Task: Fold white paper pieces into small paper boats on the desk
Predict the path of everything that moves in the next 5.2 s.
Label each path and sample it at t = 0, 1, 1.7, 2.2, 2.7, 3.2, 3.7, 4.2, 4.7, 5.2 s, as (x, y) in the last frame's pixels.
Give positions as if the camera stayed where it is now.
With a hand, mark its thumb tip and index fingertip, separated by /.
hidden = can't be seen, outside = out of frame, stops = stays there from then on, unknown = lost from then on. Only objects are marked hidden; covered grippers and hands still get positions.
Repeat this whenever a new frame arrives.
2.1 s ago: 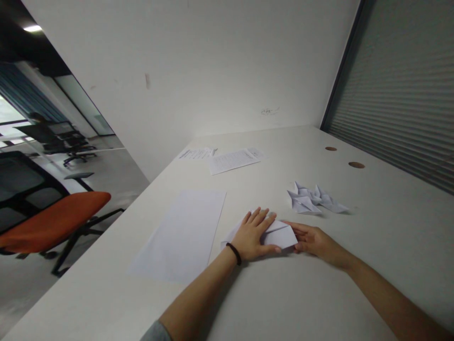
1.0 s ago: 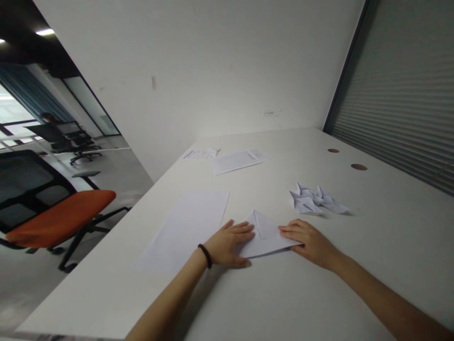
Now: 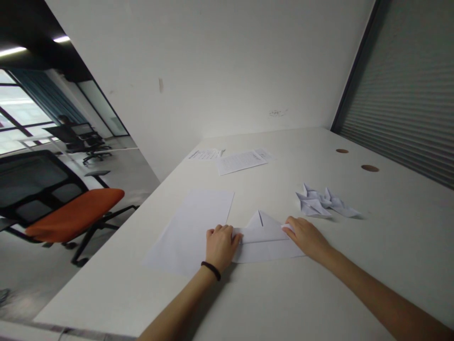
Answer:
white paper being folded into a boat: (265, 239) (267, 237) (270, 242) (284, 218) (265, 245) (270, 234) (270, 229) (269, 228) (267, 228) (274, 227)
left hand: (239, 234)/(234, 239) (276, 272)/(263, 235) (255, 249)/(259, 229) (288, 236)/(280, 207) (256, 238)/(266, 240) (254, 261)/(260, 238) (248, 232)/(239, 239) (244, 231)/(239, 234) (242, 230)/(239, 234) (257, 238)/(266, 231)
right hand: (285, 227)/(287, 228) (273, 235)/(270, 217) (286, 239)/(288, 230) (300, 236)/(279, 211) (296, 263)/(276, 237) (292, 251)/(282, 239) (297, 233)/(305, 241) (296, 230)/(302, 237) (294, 227)/(301, 233) (295, 226)/(300, 233)

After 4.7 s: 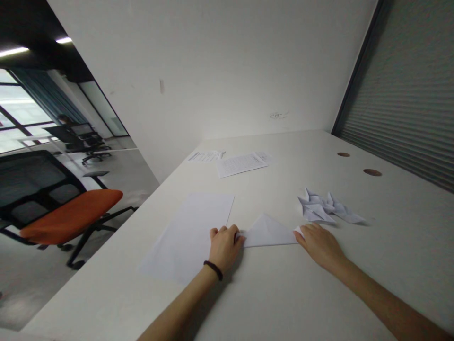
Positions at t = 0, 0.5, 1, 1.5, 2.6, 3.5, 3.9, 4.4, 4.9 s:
white paper being folded into a boat: (268, 233) (275, 232) (271, 225) (269, 232) (269, 223) (269, 226) (277, 228) (274, 246) (277, 253)
left hand: (242, 235)/(238, 239) (258, 244)/(267, 237) (281, 270)/(280, 235) (257, 275)/(250, 241) (274, 235)/(261, 208) (262, 233)/(265, 213) (261, 236)/(269, 218) (251, 245)/(269, 223) (256, 253)/(275, 235)
right hand: (296, 232)/(303, 238) (297, 232)/(302, 238) (271, 260)/(265, 232) (289, 254)/(288, 230) (275, 235)/(269, 214) (273, 239)/(264, 240) (272, 248)/(262, 237) (287, 246)/(285, 226) (291, 244)/(271, 235)

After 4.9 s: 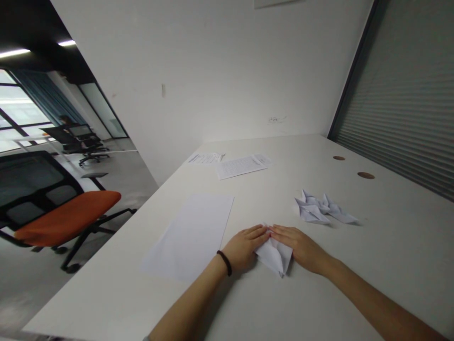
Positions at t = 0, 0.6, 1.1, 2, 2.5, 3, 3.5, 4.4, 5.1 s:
white paper being folded into a boat: (275, 252) (279, 255) (276, 251) (282, 258) (280, 243) (264, 219) (274, 239) (274, 240) (278, 249)
left hand: (255, 252)/(273, 234) (276, 256)/(273, 230) (284, 269)/(272, 231) (282, 251)/(284, 240) (285, 273)/(274, 234) (266, 232)/(280, 226) (266, 260)/(270, 240) (269, 246)/(268, 243) (263, 239)/(258, 243)
right hand: (288, 243)/(269, 235) (286, 274)/(271, 238) (287, 264)/(286, 263) (282, 258)/(281, 256) (284, 243)/(281, 225) (275, 259)/(268, 229) (283, 257)/(272, 234) (283, 249)/(272, 243) (287, 245)/(292, 248)

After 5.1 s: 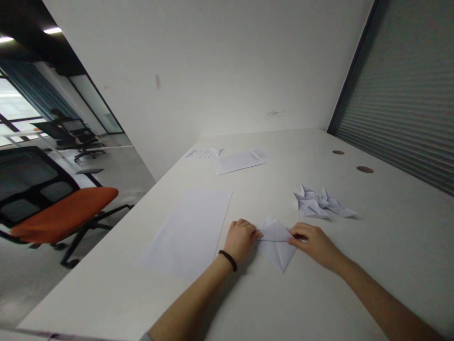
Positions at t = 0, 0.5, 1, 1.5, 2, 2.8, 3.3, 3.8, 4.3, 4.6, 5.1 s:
white paper being folded into a boat: (276, 242) (276, 245) (276, 245) (284, 248) (285, 245) (277, 246) (277, 244) (270, 233) (273, 215) (272, 236) (268, 232)
left hand: (261, 233)/(256, 238) (259, 232)/(255, 237) (258, 232)/(254, 234) (282, 253)/(285, 235) (287, 265)/(287, 238) (280, 276)/(268, 236) (260, 241)/(259, 223) (260, 220)/(254, 232) (268, 228)/(255, 207) (265, 245)/(275, 231) (255, 243)/(259, 241)
right hand: (285, 239)/(289, 242) (286, 232)/(291, 239) (286, 231)/(289, 237) (287, 232)/(289, 236) (286, 230)/(289, 236) (291, 261)/(285, 232) (291, 240)/(292, 235) (284, 221)/(284, 216) (285, 223)/(280, 220) (283, 244)/(269, 240) (284, 238)/(282, 241)

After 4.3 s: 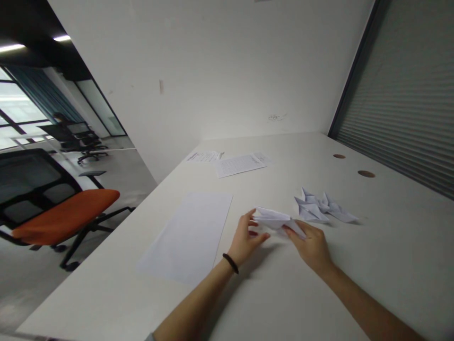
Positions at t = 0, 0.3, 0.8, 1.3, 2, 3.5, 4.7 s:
white paper being folded into a boat: (274, 220) (273, 241) (268, 237) (268, 234) (266, 236) (270, 236) (269, 241)
left hand: (269, 233)/(256, 211) (266, 250)/(276, 236) (256, 248)/(260, 246) (248, 238)/(247, 241) (248, 239)/(245, 242) (260, 245)/(263, 234) (261, 241)/(264, 239)
right hand: (286, 228)/(281, 225) (284, 249)/(270, 245) (285, 243)/(283, 247) (283, 235)/(285, 242) (281, 236)/(290, 244) (291, 245)/(290, 243) (281, 244)/(275, 239)

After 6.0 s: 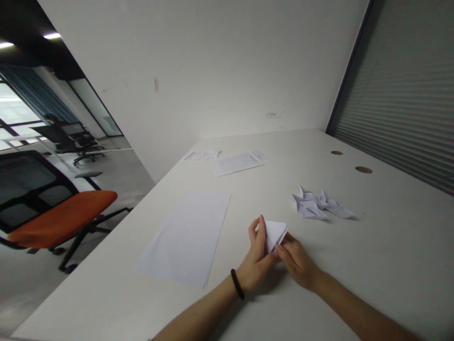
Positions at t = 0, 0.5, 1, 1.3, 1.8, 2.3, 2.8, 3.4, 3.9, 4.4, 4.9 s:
white paper being folded into a boat: (273, 234) (271, 233) (273, 248) (274, 251) (271, 252) (269, 250) (270, 252) (267, 250) (267, 250) (271, 254) (270, 252)
left hand: (276, 251)/(262, 215) (270, 248)/(261, 215) (262, 242)/(273, 226) (265, 244)/(277, 235) (265, 260)/(273, 242) (257, 276)/(280, 266) (264, 268)/(273, 256) (253, 244)/(253, 249) (252, 245)/(249, 242) (268, 271)/(265, 240) (262, 243)/(268, 230)
right hand: (274, 245)/(260, 242) (275, 243)/(261, 240) (281, 242)/(266, 225) (285, 242)/(266, 235) (285, 254)/(268, 244) (286, 261)/(268, 249) (277, 264)/(268, 251) (275, 240)/(281, 249) (273, 237)/(280, 242) (275, 237)/(284, 236) (273, 249)/(280, 245)

